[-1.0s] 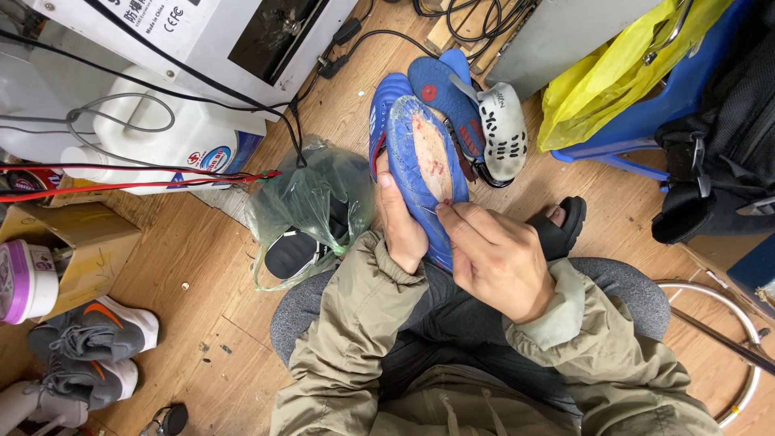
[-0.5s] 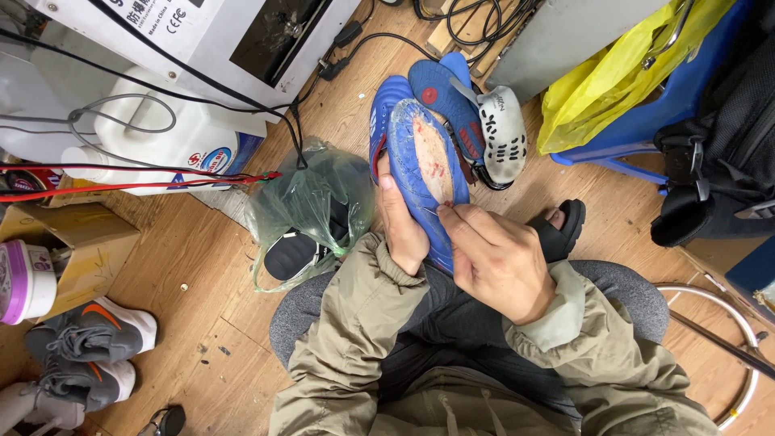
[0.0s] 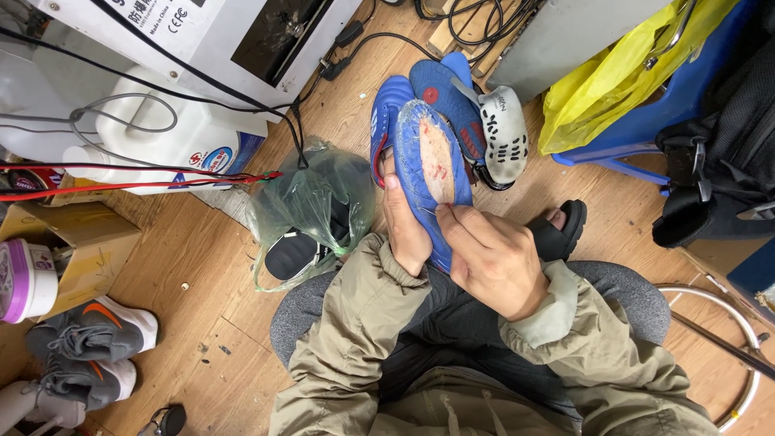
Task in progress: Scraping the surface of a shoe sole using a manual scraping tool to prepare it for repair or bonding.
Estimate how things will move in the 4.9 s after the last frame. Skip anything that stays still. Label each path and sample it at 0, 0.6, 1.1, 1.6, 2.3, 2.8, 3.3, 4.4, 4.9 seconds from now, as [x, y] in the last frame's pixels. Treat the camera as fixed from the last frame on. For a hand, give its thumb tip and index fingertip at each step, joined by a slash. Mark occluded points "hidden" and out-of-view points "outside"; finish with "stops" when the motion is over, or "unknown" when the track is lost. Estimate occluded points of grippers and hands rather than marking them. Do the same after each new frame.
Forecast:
blue shoe with stripped sole: [431, 176] [428, 177] [427, 176] [421, 175] [436, 198] [490, 148] [489, 141] [484, 136] [493, 134]
wooden-handled scraping tool: [437, 214] [437, 213] [434, 213] [430, 211] [483, 217] [529, 231] [531, 226] [533, 220] [526, 223]
left hand: [389, 174]/[417, 144] [385, 176]/[407, 143] [386, 176]/[409, 145] [378, 171]/[410, 140] [395, 187]/[418, 145] [414, 410]/[423, 386] [472, 414]/[469, 382] unknown
right hand: [452, 229]/[429, 218] [457, 216]/[433, 219] [453, 222]/[429, 216] [447, 218]/[421, 218] [452, 246]/[443, 223] [484, 193]/[480, 184] [486, 187]/[482, 180] [481, 182]/[480, 173] [492, 180]/[478, 170]

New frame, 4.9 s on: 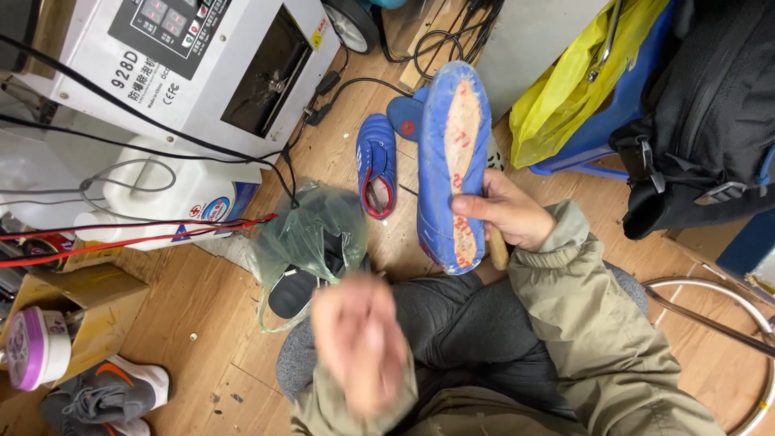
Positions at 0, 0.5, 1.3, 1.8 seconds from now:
blue shoe with stripped sole: [455, 167] [452, 166] [431, 172] [419, 165]
wooden-handled scraping tool: [496, 245] [480, 253] [446, 236] [420, 224]
left hand: [380, 327]/[368, 301] [467, 262]/[405, 186] [410, 248]/[385, 172] [418, 236]/[381, 175]
right hand: [459, 208]/[448, 200] [454, 199]/[444, 201] [449, 198]/[418, 190] [436, 224]/[418, 225]

